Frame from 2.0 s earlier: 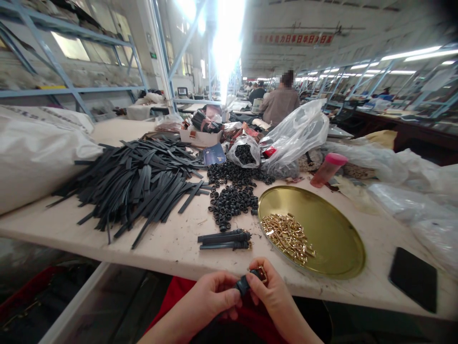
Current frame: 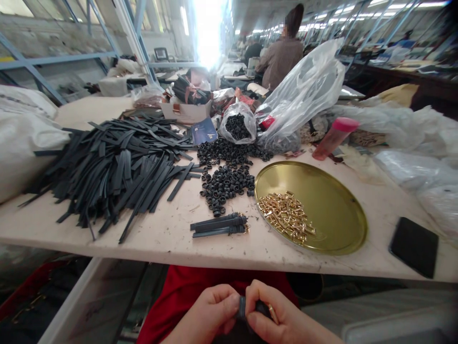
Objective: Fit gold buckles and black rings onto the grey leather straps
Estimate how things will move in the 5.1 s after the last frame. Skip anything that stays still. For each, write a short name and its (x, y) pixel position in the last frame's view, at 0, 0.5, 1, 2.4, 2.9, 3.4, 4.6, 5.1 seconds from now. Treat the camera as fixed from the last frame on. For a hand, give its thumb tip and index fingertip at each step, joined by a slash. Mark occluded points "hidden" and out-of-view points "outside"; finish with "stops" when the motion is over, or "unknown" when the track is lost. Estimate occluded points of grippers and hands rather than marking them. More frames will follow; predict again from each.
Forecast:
grey leather strap with gold buckle: (242, 308) (246, 299) (237, 279) (223, 343) outside (225, 342) (228, 223) (214, 227)
left hand: (244, 293)/(237, 316) (249, 302)/(244, 322) (240, 287)/(241, 284) outside outside outside (227, 228)/(227, 226) (172, 192)/(170, 194)
right hand: (247, 314)/(251, 316) (249, 278)/(248, 292) (245, 260)/(243, 273) outside outside outside (234, 222)/(231, 217) (229, 224)/(228, 213)

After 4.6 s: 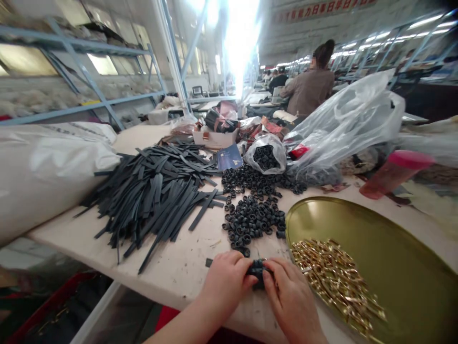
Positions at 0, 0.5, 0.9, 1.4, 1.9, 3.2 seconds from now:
grey leather strap with gold buckle: (253, 270) (236, 269) stops
grey leather strap: (203, 210) (204, 207) (203, 218) outside outside outside
small black ring: hidden hidden hidden (268, 232) (277, 236) outside
left hand: (254, 282)/(254, 277) (195, 221)/(193, 222) (183, 241)/(175, 242) (212, 336)/outside outside/(245, 318) outside/(264, 342)
right hand: (264, 276)/(259, 266) (255, 271)/(254, 256) (276, 276)/(269, 263) (268, 235)/(267, 238) (277, 244)/(276, 236) outside

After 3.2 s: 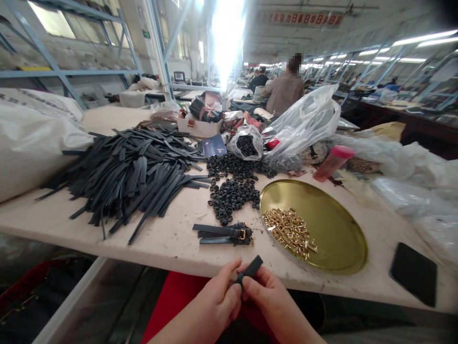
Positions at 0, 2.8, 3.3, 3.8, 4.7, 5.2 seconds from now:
grey leather strap: (240, 279) hidden hidden (230, 319) (203, 264) (210, 280)
gold buckle: hidden hidden hidden (234, 278) (207, 267) (210, 279)

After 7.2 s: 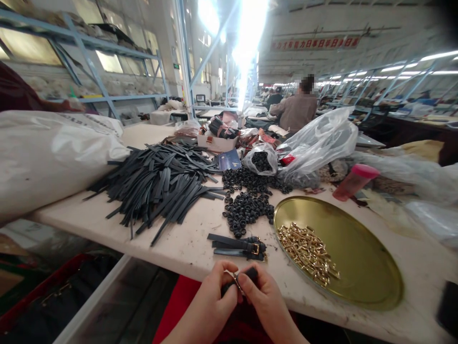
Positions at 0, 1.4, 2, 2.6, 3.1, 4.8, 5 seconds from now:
grey leather strap: (236, 282) (234, 307) (244, 342) (246, 312) (251, 259) hidden hidden
gold buckle: (236, 281) (254, 298) hidden hidden hidden hidden hidden
small black ring: hidden (233, 308) (244, 342) (243, 309) hidden hidden hidden
left hand: (236, 287)/(240, 275) (241, 315)/(237, 312) outside/(248, 341) (240, 319)/(240, 332) (244, 263)/(246, 264) (126, 242)/(131, 240) (170, 222)/(168, 218)
right hand: (244, 272)/(242, 283) (237, 302)/(242, 302) outside (248, 310)/(247, 314) unknown

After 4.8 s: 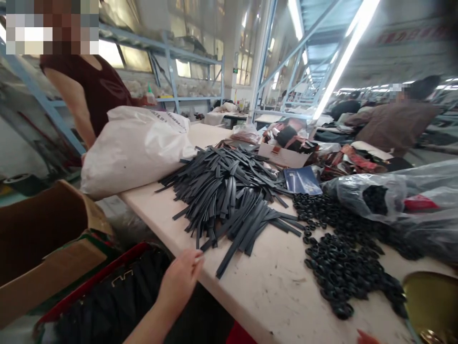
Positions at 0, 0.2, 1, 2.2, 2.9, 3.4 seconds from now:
grey leather strap: (236, 244) (246, 237) (263, 227) outside outside outside
left hand: (197, 258)/(199, 254) (243, 249)/(239, 240) (274, 244)/(270, 239) outside outside outside

